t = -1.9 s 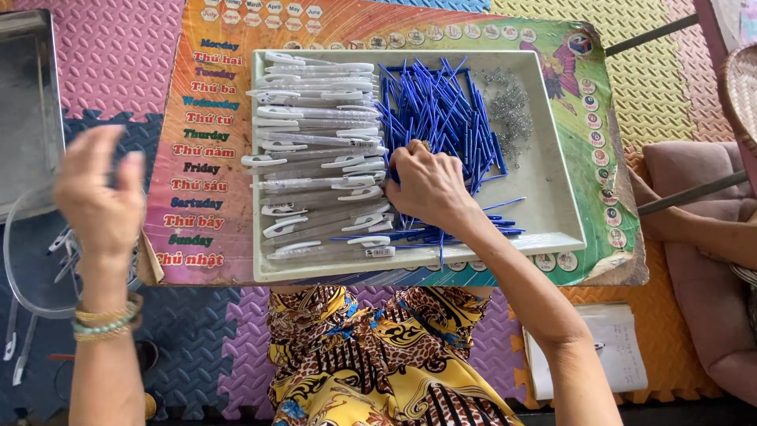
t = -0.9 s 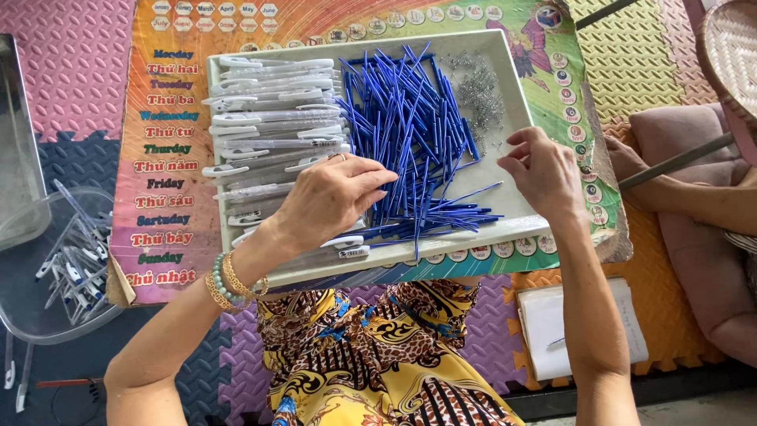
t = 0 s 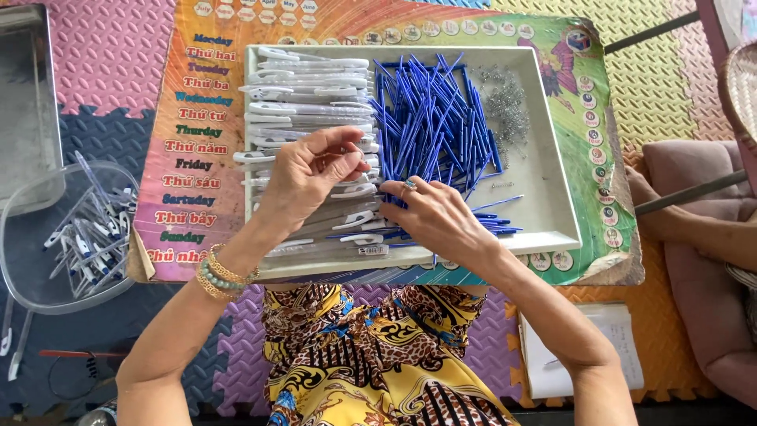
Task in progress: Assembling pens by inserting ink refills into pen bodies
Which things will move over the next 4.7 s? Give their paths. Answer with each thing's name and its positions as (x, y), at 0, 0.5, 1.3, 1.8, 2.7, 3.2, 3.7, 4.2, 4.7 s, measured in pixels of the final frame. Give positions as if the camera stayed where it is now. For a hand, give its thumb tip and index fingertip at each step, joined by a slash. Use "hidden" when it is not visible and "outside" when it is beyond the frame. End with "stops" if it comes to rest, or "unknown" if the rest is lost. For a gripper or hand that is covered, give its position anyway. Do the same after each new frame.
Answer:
white and clear pen body: hidden hidden hidden hidden hidden hidden (321, 184) (339, 184) (334, 176)
thin blue ink refill: hidden hidden (451, 142) (450, 145) (453, 148) (414, 155) (414, 165) (400, 167) hidden
left hand: (359, 155)/(360, 134) (363, 157)/(366, 132) (358, 149)/(360, 135) (360, 147)/(361, 138) (365, 151)/(361, 142) (380, 181)/(375, 143) (333, 188)/(334, 176) (356, 194)/(360, 174) (343, 189)/(345, 154)
right hand: (401, 207)/(384, 211) (398, 191)/(395, 173) (472, 136)/(473, 134) (473, 142)/(475, 141) (480, 147)/(478, 145) (447, 148)/(444, 146) (428, 157)/(428, 154) (392, 199)/(396, 164) (485, 187)/(472, 180)

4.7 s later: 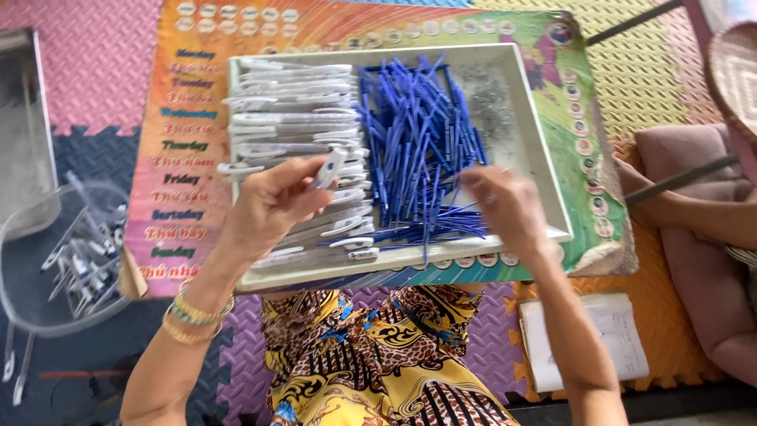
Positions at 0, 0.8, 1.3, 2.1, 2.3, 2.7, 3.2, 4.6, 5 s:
white and clear pen body: (317, 182) (326, 180) (362, 203) (357, 211) (352, 210) (354, 209) (358, 207) (364, 211) (366, 202)
dark blue pen plunger tube: hidden hidden hidden (442, 184) (437, 187) (427, 192) (422, 190) hidden (409, 182)
left hand: (327, 195)/(327, 159) (331, 188)/(343, 157) (388, 215)/(388, 199) (378, 217)/(387, 192) (377, 218)/(381, 197) (380, 217)/(384, 197) (381, 215)/(385, 194) (380, 223)/(391, 195) (377, 215)/(388, 190)
right hand: (471, 184)/(458, 178) (443, 218)/(432, 215) (405, 207)/(401, 199) (463, 181)/(460, 173) (456, 183)/(452, 175) (428, 192)/(428, 185) (424, 195)/(437, 175) (416, 186)/(410, 184) (413, 200)/(404, 172)

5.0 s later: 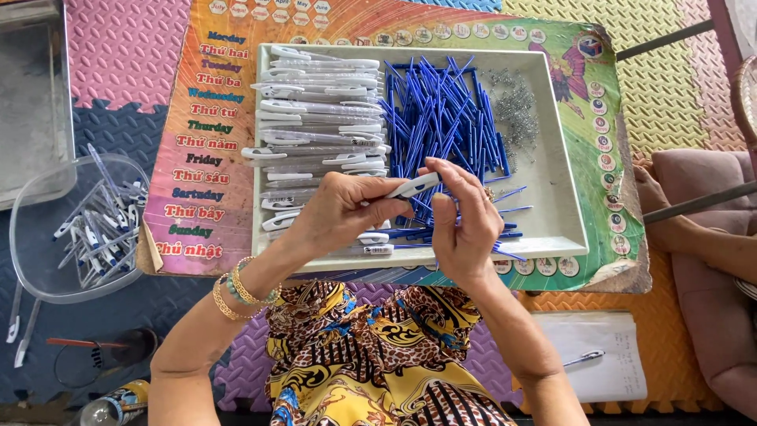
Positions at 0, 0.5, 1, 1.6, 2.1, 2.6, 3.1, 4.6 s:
white and clear pen body: (390, 194) (70, 151) hidden hidden hidden hidden hidden hidden
thin blue ink refill: hidden hidden hidden (553, 158) (445, 213) (449, 215) (451, 221) (453, 188)
dark blue pen plunger tube: (438, 176) (75, 102) hidden hidden hidden hidden hidden hidden
left hand: (401, 208)/(414, 184) (87, 152)/(92, 142) (150, 217)/(134, 209) (239, 162)/(239, 145) (427, 223)/(424, 216) (411, 209)/(420, 206) (418, 222)/(427, 218) (360, 193)/(369, 185)
right hand: (441, 195)/(435, 166) (421, 208)/(423, 191) (514, 169)/(518, 141) (535, 173)/(541, 172) (441, 221)/(439, 207) (472, 221)/(452, 212) (445, 216)/(431, 208) (426, 183)/(417, 178)

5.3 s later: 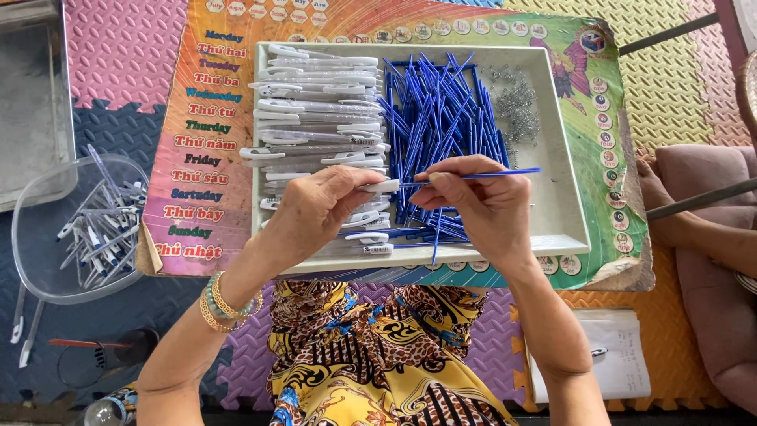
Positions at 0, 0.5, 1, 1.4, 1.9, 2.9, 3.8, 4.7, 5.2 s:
white and clear pen body: (352, 189) (371, 182) (372, 183) (377, 192) (373, 202) (377, 201) (375, 193) (98, 210) hidden
dark blue pen plunger tube: hidden hidden (521, 138) (538, 161) (456, 176) (446, 182) (427, 178) hidden hidden
left hand: (369, 195)/(383, 183) (382, 192)/(391, 166) (380, 194)/(391, 164) (390, 199)/(401, 172) (391, 211)/(405, 185) (392, 209)/(404, 185) (388, 202)/(393, 178) (107, 206)/(100, 193) (92, 158)/(69, 152)
right hand: (431, 178)/(426, 174) (510, 161)/(510, 147) (523, 158)/(524, 149) (502, 169)/(515, 158) (416, 193)/(429, 179) (429, 186)/(432, 176) (437, 194)/(432, 166) (412, 237)/(399, 227) (479, 206)/(474, 194)

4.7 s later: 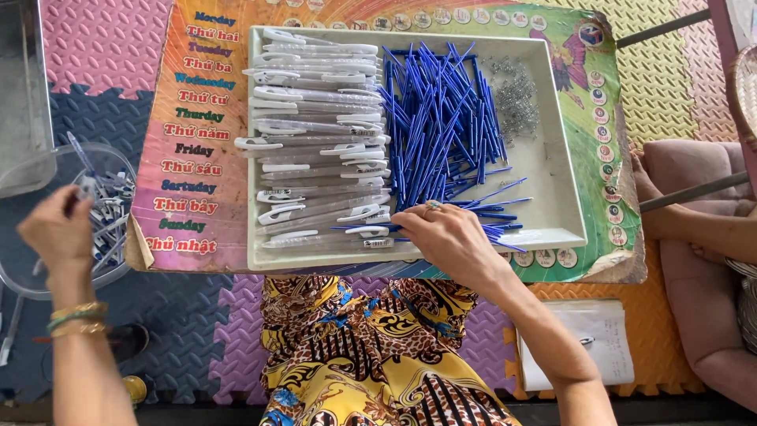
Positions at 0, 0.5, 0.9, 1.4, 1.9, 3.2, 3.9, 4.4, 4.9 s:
white and clear pen body: hidden hidden hidden hidden hidden (328, 212) (343, 213) (371, 214) (395, 192)
thin blue ink refill: hidden hidden (569, 154) (575, 162) (585, 174) (446, 201) (475, 192) (475, 191) hidden
left hand: (89, 194)/(81, 181) (73, 142)/(48, 135) (433, 198)/(443, 190) (495, 173)/(499, 180) (494, 180)/(493, 181) (339, 215)/(341, 210) (367, 219)/(378, 200) (389, 218)/(403, 197) (397, 203)/(407, 178)
right hand: (412, 228)/(399, 218) (479, 197)/(474, 185) (546, 169)/(553, 162) (553, 167)/(562, 164) (556, 178)/(565, 174) (415, 211)/(417, 201) (433, 206)/(435, 195) (429, 204)/(429, 189) (461, 198)/(450, 195)

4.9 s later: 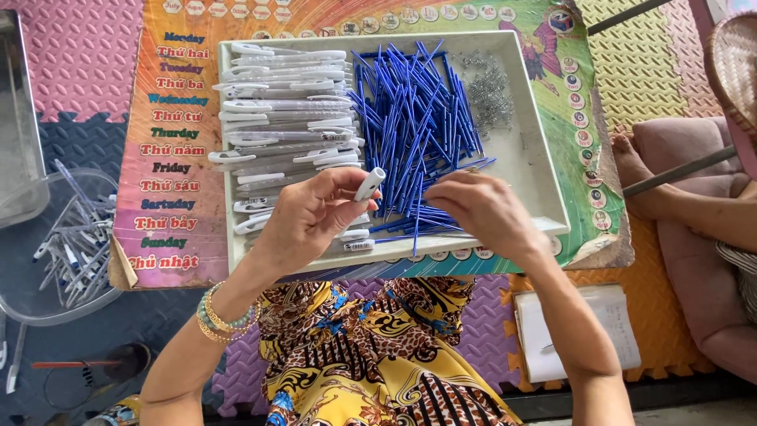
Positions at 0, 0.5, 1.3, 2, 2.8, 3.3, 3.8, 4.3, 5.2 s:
white and clear pen body: (361, 195) (348, 185) (355, 199) (362, 209) (367, 204) (367, 207) outside hidden hidden
dark blue pen plunger tube: hidden hidden (445, 185) (438, 199) (418, 191) (187, 167) outside hidden hidden
left hand: (364, 206)/(372, 181) (355, 194)/(364, 168) (368, 211)/(382, 185) (373, 216)/(383, 199) (379, 216)/(385, 193) (379, 217)/(387, 194) (21, 201)/(27, 191) (122, 233)/(124, 254) (125, 201)/(143, 195)
right hand: (434, 196)/(422, 193) (412, 188)/(406, 183) (455, 189)/(446, 179) (432, 201)/(422, 195) (419, 213)/(428, 174) (416, 213)/(417, 185) (435, 208)/(433, 196) (447, 229)/(449, 200) (468, 183)/(468, 178)

